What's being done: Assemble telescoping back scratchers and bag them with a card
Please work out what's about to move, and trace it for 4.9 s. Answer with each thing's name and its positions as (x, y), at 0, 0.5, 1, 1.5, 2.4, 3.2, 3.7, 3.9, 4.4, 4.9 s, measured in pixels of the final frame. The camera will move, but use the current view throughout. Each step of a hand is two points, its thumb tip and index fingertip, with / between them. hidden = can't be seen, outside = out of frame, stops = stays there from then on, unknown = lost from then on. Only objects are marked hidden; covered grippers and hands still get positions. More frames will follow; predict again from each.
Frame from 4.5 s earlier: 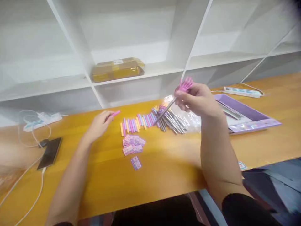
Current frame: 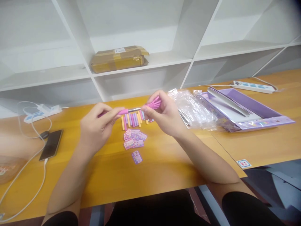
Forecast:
telescoping metal rod with pink claw: (138, 109) (132, 108) (133, 109) (134, 110) (139, 86) (142, 87) (151, 87) (150, 88) (144, 86) (138, 88)
pink handle sleeve: (118, 113) (115, 113) (118, 113) (121, 112) (67, 100) (75, 99) (71, 101) (75, 100) (68, 99) (80, 99)
left hand: (119, 116)/(124, 110) (117, 116)/(120, 111) (120, 115)/(120, 111) (120, 114)/(122, 110) (72, 102)/(66, 100) (77, 102)/(75, 100) (72, 101)/(70, 102) (78, 102)/(72, 101) (67, 98)/(66, 100) (80, 100)/(79, 103)
right hand: (140, 109)/(149, 106) (145, 105)/(141, 104) (142, 109)/(140, 109) (142, 108)/(141, 110) (194, 71)/(199, 77) (193, 72)/(200, 80) (215, 71)/(222, 77) (214, 73)/(217, 77) (209, 77)/(210, 76) (186, 78)/(187, 82)

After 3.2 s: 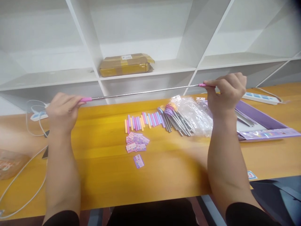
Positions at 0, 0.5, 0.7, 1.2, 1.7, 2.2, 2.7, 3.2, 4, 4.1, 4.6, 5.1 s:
telescoping metal rod with pink claw: (148, 92) (157, 92) (156, 93) (150, 91) (144, 93) (147, 98) (144, 104) (140, 112) (137, 116) (137, 116) (138, 118) (136, 115)
pink handle sleeve: (84, 100) (81, 101) (84, 101) (78, 99) (89, 100) (111, 105) (119, 109) (129, 113) hidden hidden hidden hidden
left hand: (86, 102)/(84, 100) (82, 101)/(79, 102) (86, 103)/(81, 101) (77, 98)/(75, 100) (89, 100)/(88, 103) (108, 107)/(112, 104) (115, 114)/(124, 109) (124, 118)/(132, 112) (127, 119)/(133, 114) (127, 119)/(133, 115) (127, 121)/(133, 117) (125, 118)/(128, 116)
right hand: (199, 79)/(205, 88) (220, 80)/(228, 86) (219, 81)/(222, 86) (215, 85)/(215, 85) (192, 85)/(192, 89) (177, 91)/(175, 94) (164, 100)/(161, 102) (149, 108)/(149, 112) (146, 114)/(146, 118) (145, 114)/(147, 118) (145, 115)/(145, 119) (146, 112)/(146, 116)

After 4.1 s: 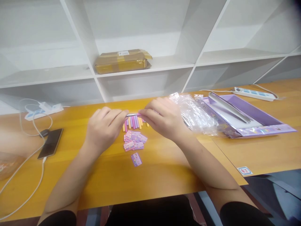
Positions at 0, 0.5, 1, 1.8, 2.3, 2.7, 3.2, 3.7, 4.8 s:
telescoping metal rod with pink claw: (133, 115) (133, 117) (131, 114) (134, 95) (135, 93) (135, 88) (144, 87) (145, 88) (140, 88)
left hand: (123, 118)/(129, 113) (123, 120)/(129, 116) (121, 116)/(123, 115) (94, 101)/(94, 99) (92, 101)/(92, 99) (75, 98)/(74, 98) (72, 99)/(68, 98) (80, 100)/(76, 98) (75, 98)/(76, 99)
right hand: (141, 113)/(143, 117) (141, 114)/(141, 118) (142, 111)/(142, 115) (171, 86)/(174, 92) (175, 85)/(178, 89) (194, 79)/(195, 83) (210, 70)/(224, 80) (203, 80)/(207, 82) (198, 78)/(197, 84)

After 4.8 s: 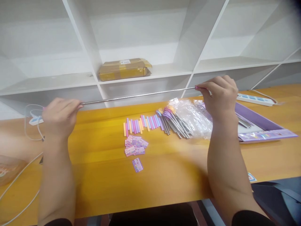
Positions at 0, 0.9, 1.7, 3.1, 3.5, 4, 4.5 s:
telescoping metal rod with pink claw: (141, 95) (141, 98) (139, 110) (137, 116) (136, 121) (135, 123) (132, 124)
pink handle sleeve: hidden (49, 114) (84, 121) (95, 125) (104, 130) (104, 127) (99, 128)
left hand: (80, 104)/(81, 105) (87, 108)/(93, 108) (110, 114)/(115, 115) (120, 121)/(127, 121) (129, 125)/(135, 124) (130, 125)/(130, 126) (123, 126)/(122, 130)
right hand: (197, 85)/(196, 90) (190, 88)/(187, 93) (165, 102)/(161, 107) (151, 113)/(150, 119) (142, 120)/(143, 127) (142, 120)/(142, 124) (140, 120)/(141, 125)

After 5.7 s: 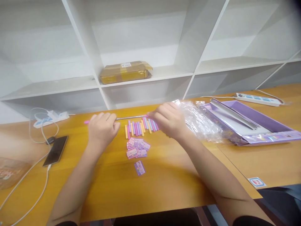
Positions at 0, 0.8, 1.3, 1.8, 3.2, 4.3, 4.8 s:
telescoping metal rod with pink claw: (133, 117) (146, 100) (149, 100) (142, 102) (134, 113) (134, 128) (137, 119)
pink handle sleeve: (87, 122) (59, 113) hidden hidden (62, 131) (100, 132) (128, 123)
left hand: (110, 121)/(111, 127) (87, 113)/(86, 116) (90, 113)/(89, 116) (80, 117)/(77, 120) (90, 128)/(91, 131) (124, 128)/(123, 132) (128, 126)/(124, 129)
right hand: (150, 114)/(152, 119) (195, 87)/(203, 94) (203, 88)/(207, 91) (203, 89)/(201, 91) (167, 103)/(168, 108) (141, 127)/(146, 129) (178, 105)/(179, 110)

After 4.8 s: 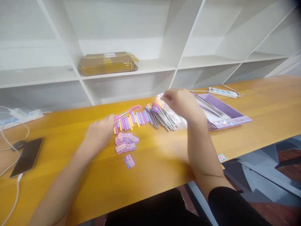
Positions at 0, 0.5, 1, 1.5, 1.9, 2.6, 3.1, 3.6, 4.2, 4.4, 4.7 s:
telescoping metal rod with pink claw: (125, 114) (124, 113) (124, 112) (124, 113) (124, 113) (121, 107) (134, 107) (133, 107) (125, 123) (124, 122) (127, 124)
pink handle sleeve: (116, 119) (116, 119) (116, 118) (115, 118) (115, 119) (115, 115) (128, 121) (128, 121) hidden hidden hidden
clear plastic bag: hidden hidden hidden hidden (186, 106) (205, 82) (116, 97) (123, 117) (80, 106) (79, 106) (83, 107)
left hand: (115, 122)/(112, 126) (116, 121)/(113, 124) (116, 121)/(113, 124) (115, 121)/(112, 125) (116, 121)/(113, 125) (114, 120)/(117, 117) (134, 129)/(133, 128) (136, 129)/(129, 135) (87, 105)/(83, 113) (80, 105)/(80, 112) (84, 106)/(88, 112)
right hand: (163, 99)/(164, 103) (175, 108)/(179, 104) (177, 113)/(181, 113) (186, 104)/(184, 105) (191, 100)/(190, 99) (208, 75)/(201, 76) (130, 116)/(129, 118) (129, 109)/(128, 115) (132, 124)/(134, 133) (129, 124)/(134, 134) (129, 123)/(132, 136)

